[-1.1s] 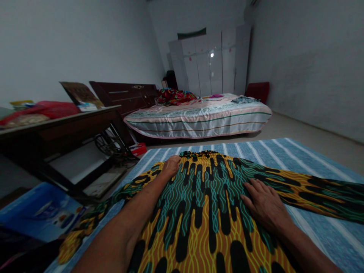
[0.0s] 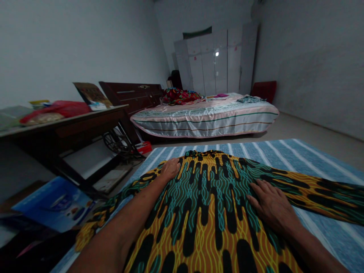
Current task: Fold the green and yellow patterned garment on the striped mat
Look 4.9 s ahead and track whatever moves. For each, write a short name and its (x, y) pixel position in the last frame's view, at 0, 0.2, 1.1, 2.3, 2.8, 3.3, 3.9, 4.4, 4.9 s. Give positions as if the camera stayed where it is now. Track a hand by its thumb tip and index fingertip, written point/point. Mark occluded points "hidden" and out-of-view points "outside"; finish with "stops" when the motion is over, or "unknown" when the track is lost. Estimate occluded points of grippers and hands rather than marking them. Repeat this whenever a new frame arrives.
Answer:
left hand: (179, 164)/(180, 164) (179, 164)/(180, 164) (188, 166)/(185, 167) (247, 165)/(243, 162) (248, 170)/(242, 162) (249, 169)/(244, 163) (248, 169)/(244, 163) (249, 171)/(244, 166) (248, 171)/(243, 168)
right hand: (250, 197)/(250, 187) (250, 196)/(251, 186) (249, 193)/(249, 183) (249, 192)/(249, 181) (250, 191)/(257, 171) (251, 194)/(268, 166) (252, 194)/(267, 166) (250, 193)/(252, 189) (251, 192)/(253, 191)

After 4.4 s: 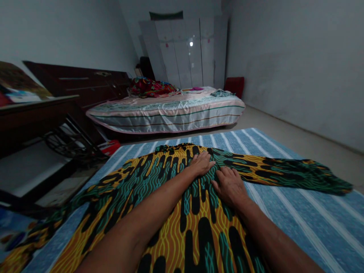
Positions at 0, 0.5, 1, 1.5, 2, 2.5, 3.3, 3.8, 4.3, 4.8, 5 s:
right hand: (214, 181)/(216, 177) (214, 181)/(217, 179) (214, 180)/(217, 179) (214, 181)/(217, 179) (214, 181)/(217, 179) (214, 181)/(217, 179) (214, 181)/(217, 180) (215, 150)/(219, 150) (219, 148)/(220, 148) (215, 152)/(215, 152) (215, 158)/(213, 156)

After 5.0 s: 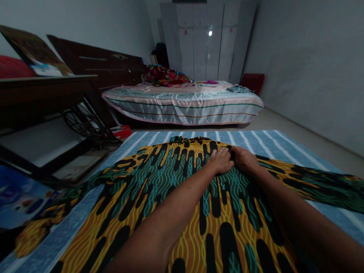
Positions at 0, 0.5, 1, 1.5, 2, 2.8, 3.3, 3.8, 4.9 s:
green and yellow patterned shirt: (185, 211) (188, 208) (185, 221) (173, 228) (173, 228) (173, 228) (169, 230) (179, 213) (180, 215)
left hand: (234, 162)/(233, 154) (227, 160)/(220, 152) (226, 190)/(220, 181) outside outside outside outside outside (305, 271)/(304, 271)
right hand: (234, 156)/(230, 152) (238, 155)/(233, 151) (245, 193)/(238, 192) outside outside outside outside (304, 252)/(296, 251) (311, 255)/(304, 259)

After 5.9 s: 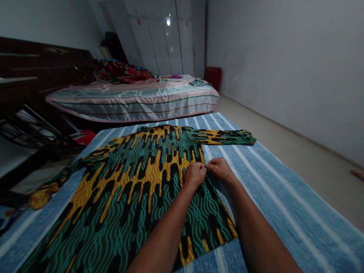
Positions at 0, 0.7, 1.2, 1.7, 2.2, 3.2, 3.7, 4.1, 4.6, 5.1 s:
right hand: (209, 167)/(207, 170) (207, 167)/(207, 171) (208, 169)/(206, 173) (208, 170)/(206, 174) (208, 170)/(207, 173) (208, 170)/(207, 172) (206, 171)/(205, 171) (204, 175)/(202, 175) (205, 175)/(205, 177) (206, 178)/(207, 179)

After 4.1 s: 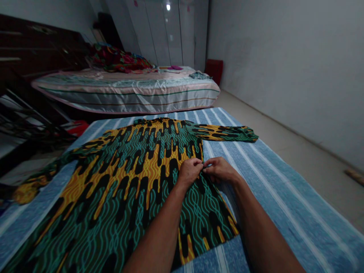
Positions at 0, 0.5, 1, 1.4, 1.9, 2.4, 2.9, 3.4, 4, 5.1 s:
right hand: (205, 172)/(202, 171) (205, 172)/(205, 173) (207, 175)/(207, 175) (207, 175)/(208, 175) (207, 175)/(209, 175) (208, 172)/(209, 170) (207, 173)/(210, 175) stops

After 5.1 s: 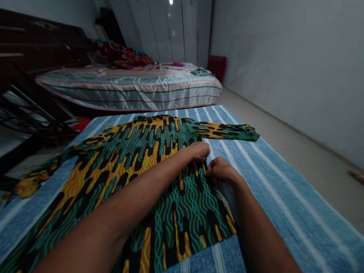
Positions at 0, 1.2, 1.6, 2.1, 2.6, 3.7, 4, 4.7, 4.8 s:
green and yellow patterned shirt: (147, 166) (146, 167) (147, 167) (142, 171) (134, 177) (85, 215) stops
left hand: (202, 157)/(205, 159) (201, 158)/(205, 159) (202, 156)/(204, 158) (201, 164)/(204, 163) (208, 174)/(206, 163) (214, 225)/(209, 197) (214, 236)/(207, 207) (84, 253)/(82, 230) (82, 254)/(79, 231)
right hand: (205, 175)/(210, 175) (205, 176)/(211, 176) (207, 176)/(211, 176) (208, 178)/(214, 179) (208, 179)/(214, 179) (189, 179)/(194, 168) (194, 182)/(199, 172) (196, 185)/(200, 176) (196, 184)/(200, 177)

